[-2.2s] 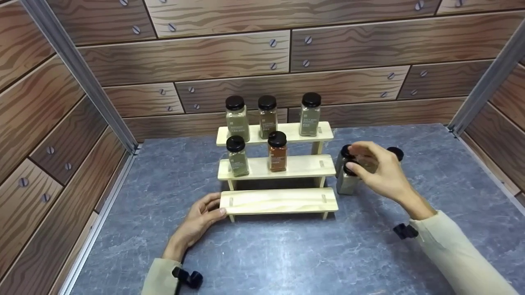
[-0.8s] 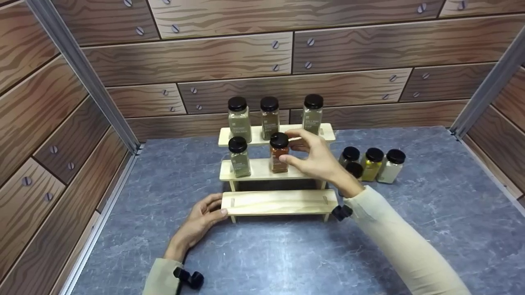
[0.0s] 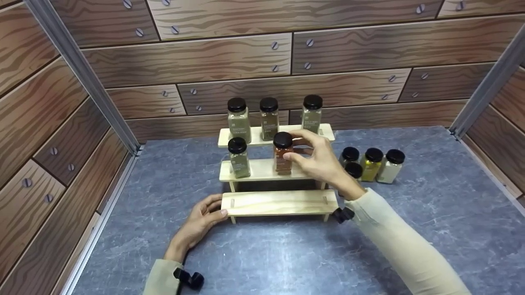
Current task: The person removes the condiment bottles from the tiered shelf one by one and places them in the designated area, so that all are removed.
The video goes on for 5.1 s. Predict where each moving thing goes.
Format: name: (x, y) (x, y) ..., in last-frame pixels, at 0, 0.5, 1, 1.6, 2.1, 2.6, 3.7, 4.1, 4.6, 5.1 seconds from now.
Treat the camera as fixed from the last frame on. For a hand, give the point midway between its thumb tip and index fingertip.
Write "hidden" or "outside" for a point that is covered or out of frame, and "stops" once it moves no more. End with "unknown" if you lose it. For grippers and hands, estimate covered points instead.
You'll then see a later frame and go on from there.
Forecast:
red spice jar with black lid: (283, 153) (304, 151) (331, 152) (354, 156) (372, 159) (380, 162) (376, 179) (375, 182) stops
right hand: (292, 150) (314, 150) (339, 150) (363, 154) (379, 155) (389, 160) (385, 177) stops

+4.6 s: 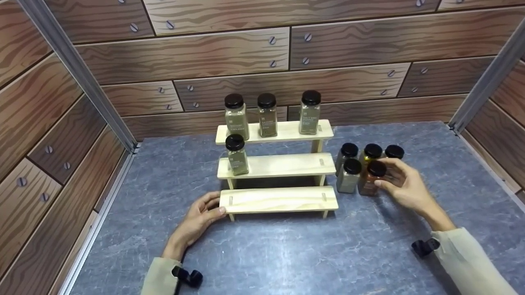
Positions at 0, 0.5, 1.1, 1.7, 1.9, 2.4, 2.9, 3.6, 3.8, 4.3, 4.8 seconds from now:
green herb jar with black lid: (237, 155) (237, 155) (237, 155) (237, 155) (237, 155) (237, 155) (237, 155) (237, 155) (236, 154) (247, 154) (270, 153)
right hand: (381, 177) (381, 175) (360, 155) (312, 154) (295, 155) (266, 155) (248, 153) (242, 152) (242, 151) (253, 152) (276, 151)

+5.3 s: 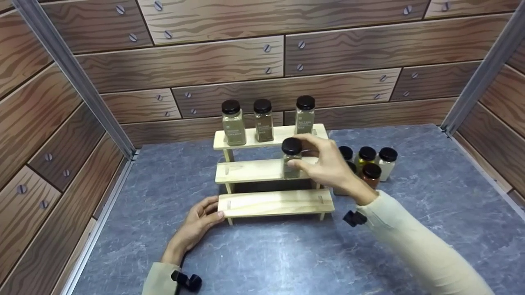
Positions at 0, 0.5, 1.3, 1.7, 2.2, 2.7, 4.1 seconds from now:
green herb jar with black lid: (291, 158) (315, 155) (335, 154) (348, 153) (366, 153) (382, 157) (398, 175)
right hand: (296, 156) (321, 152) (341, 152) (354, 150) (372, 150) (389, 155) (405, 174)

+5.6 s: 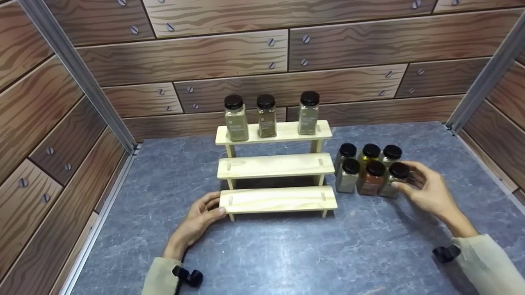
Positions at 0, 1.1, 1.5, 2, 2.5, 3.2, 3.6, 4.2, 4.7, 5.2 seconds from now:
gray-green spice jar with black lid: (308, 113) (308, 113) (308, 113) (308, 113) (308, 113) (308, 114) (308, 114) (315, 120) (324, 129) (334, 142)
right hand: (399, 178) (375, 138) (351, 130) (334, 120) (323, 115) (316, 112) (315, 112) (322, 118) (331, 128) (341, 140)

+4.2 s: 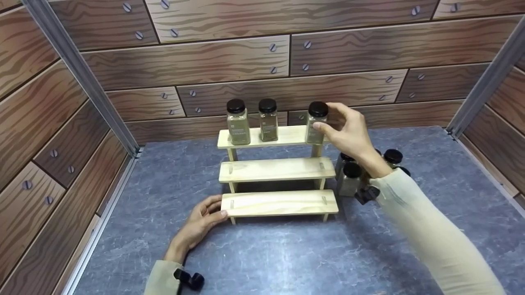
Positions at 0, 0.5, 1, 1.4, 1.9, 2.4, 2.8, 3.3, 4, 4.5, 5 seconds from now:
gray-green spice jar with black lid: (316, 124) (325, 134) (335, 146) (345, 155) (354, 167) (356, 177) (357, 184) (355, 193) (352, 198) stops
right hand: (323, 122) (332, 132) (342, 144) (352, 154) (362, 164) (364, 176) (365, 184) (364, 191) (359, 195) stops

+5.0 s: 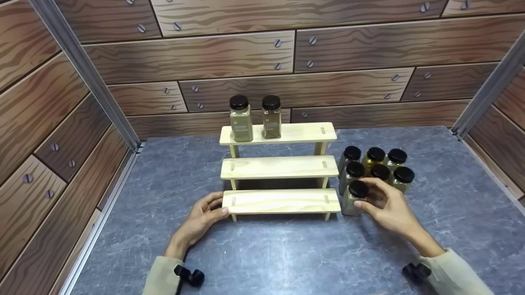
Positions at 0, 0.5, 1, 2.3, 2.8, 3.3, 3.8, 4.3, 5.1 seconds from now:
right hand: (361, 196) (362, 193) (357, 179) (311, 141) (297, 132) (287, 124) (279, 121) stops

